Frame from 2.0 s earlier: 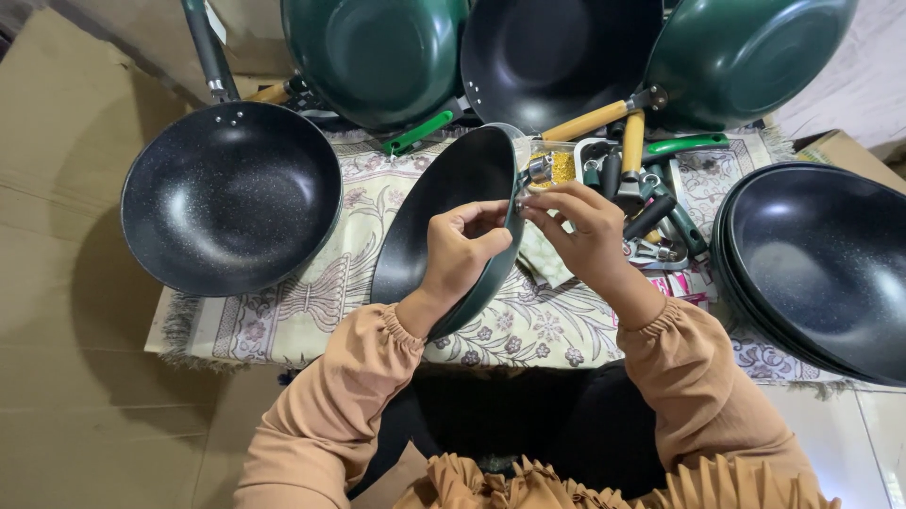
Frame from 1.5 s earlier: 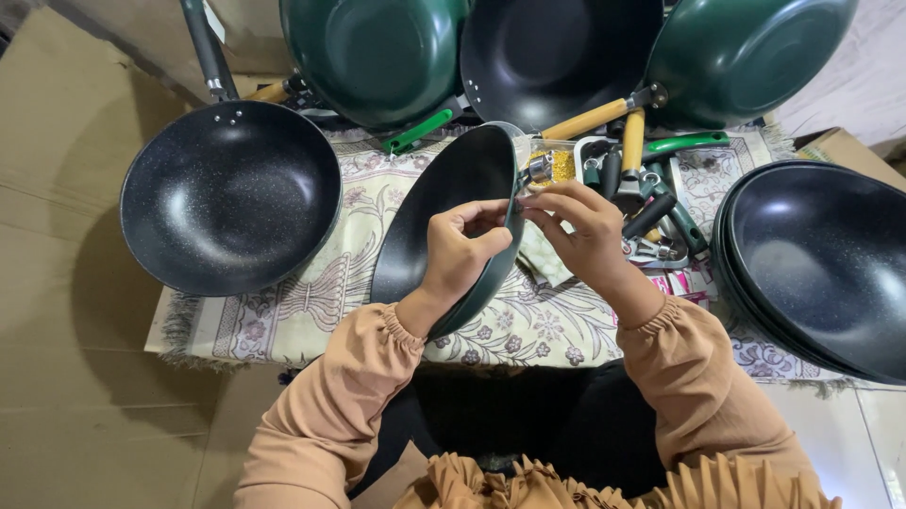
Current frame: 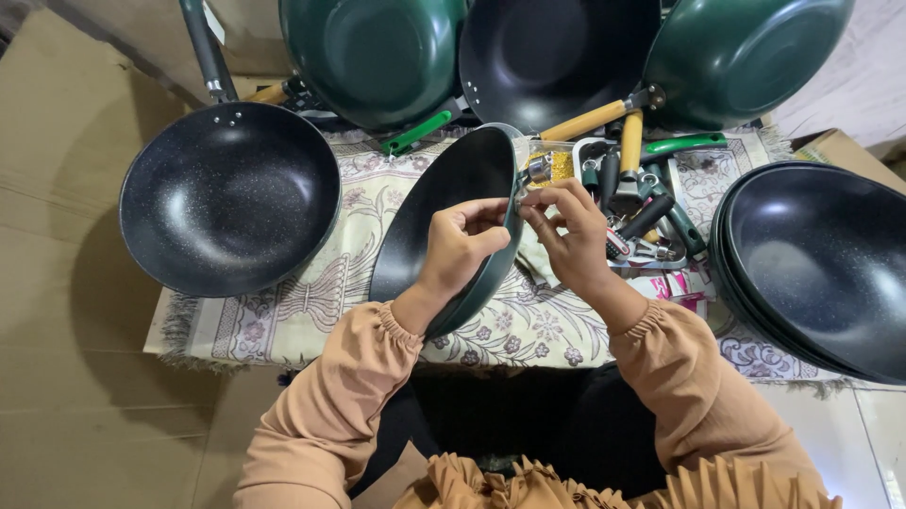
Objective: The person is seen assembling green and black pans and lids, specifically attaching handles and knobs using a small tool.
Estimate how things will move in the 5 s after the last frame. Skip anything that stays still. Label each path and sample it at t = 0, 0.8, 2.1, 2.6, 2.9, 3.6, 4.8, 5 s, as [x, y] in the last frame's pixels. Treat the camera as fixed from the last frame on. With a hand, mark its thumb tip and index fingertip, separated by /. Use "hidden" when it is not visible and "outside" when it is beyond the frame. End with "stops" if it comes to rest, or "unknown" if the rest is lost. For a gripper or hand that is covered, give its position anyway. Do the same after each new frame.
green wok with black interior: [446, 230] [458, 249] [461, 270] stops
left hand: [508, 235]/[514, 205] [556, 274]/[548, 241] [484, 151]/[486, 148] [482, 148]/[482, 153] [480, 148]/[482, 152] [512, 153]/[510, 150] [552, 246]/[550, 240] [550, 246]/[548, 237]
right hand: [526, 206]/[528, 202] [569, 198]/[558, 185] [507, 153]/[502, 153] [497, 152]/[499, 158] [499, 150]/[502, 158] [516, 157]/[520, 151] [554, 239]/[555, 235] [554, 240]/[555, 235]

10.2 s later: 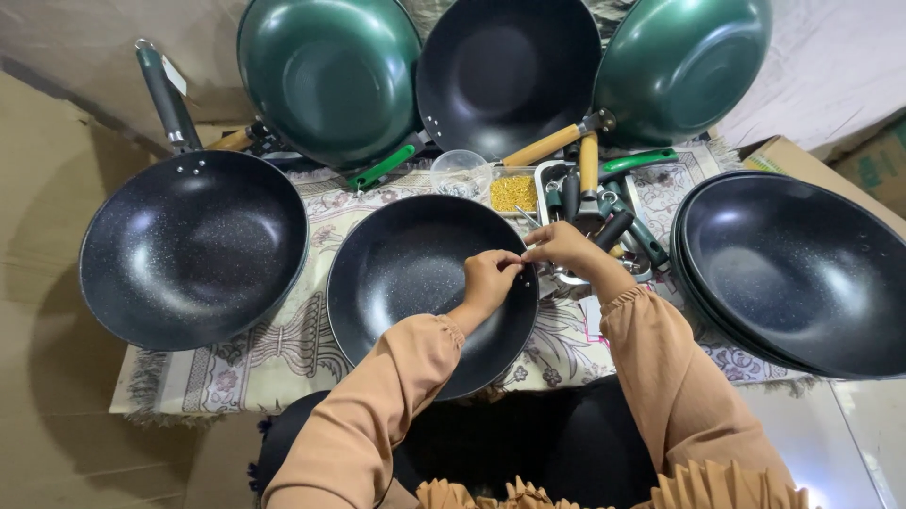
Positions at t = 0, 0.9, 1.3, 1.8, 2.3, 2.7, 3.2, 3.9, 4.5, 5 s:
left hand: [518, 265]/[522, 259] [522, 269]/[518, 262] [525, 270]/[522, 262] [524, 277]/[524, 262] [513, 270]/[514, 256] [462, 181]/[466, 175] [459, 185]/[459, 181] [458, 181]/[457, 180] [460, 176]/[462, 176] [461, 173]/[469, 166]
right hand: [525, 257]/[523, 242] [524, 255]/[526, 242] [522, 256]/[528, 242] [524, 262]/[528, 246] [515, 256]/[527, 242] [484, 178]/[479, 179] [474, 187]/[477, 191] [474, 180]/[476, 184] [470, 182]/[470, 181] [475, 179]/[471, 173]

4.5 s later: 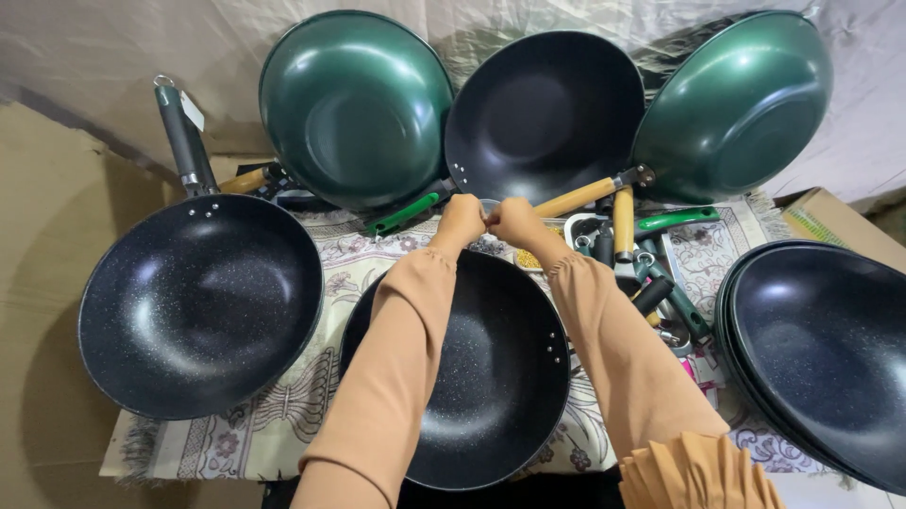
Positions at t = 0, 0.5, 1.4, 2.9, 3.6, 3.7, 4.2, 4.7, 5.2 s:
green wok with black interior: [457, 368] [457, 368] [457, 368] [457, 368] [457, 368] [457, 368] [457, 332] [454, 333] [449, 311]
small metal fastener: hidden hidden hidden [515, 243] [538, 282] [539, 282] [547, 285] [554, 287] [543, 252]
left hand: [481, 224]/[482, 223] [481, 221]/[490, 213] [482, 224]/[482, 218] [515, 253]/[515, 237] [540, 283]/[537, 280] [541, 284]/[538, 283] [561, 327]/[544, 297] [565, 342]/[550, 310] [519, 292]/[517, 258]
right hand: [490, 228]/[489, 227] [496, 225]/[491, 218] [492, 221]/[494, 226] [517, 245]/[519, 230] [537, 279]/[532, 277] [539, 280]/[534, 279] [545, 289]/[552, 288] [552, 278]/[551, 281] [544, 251]/[544, 244]

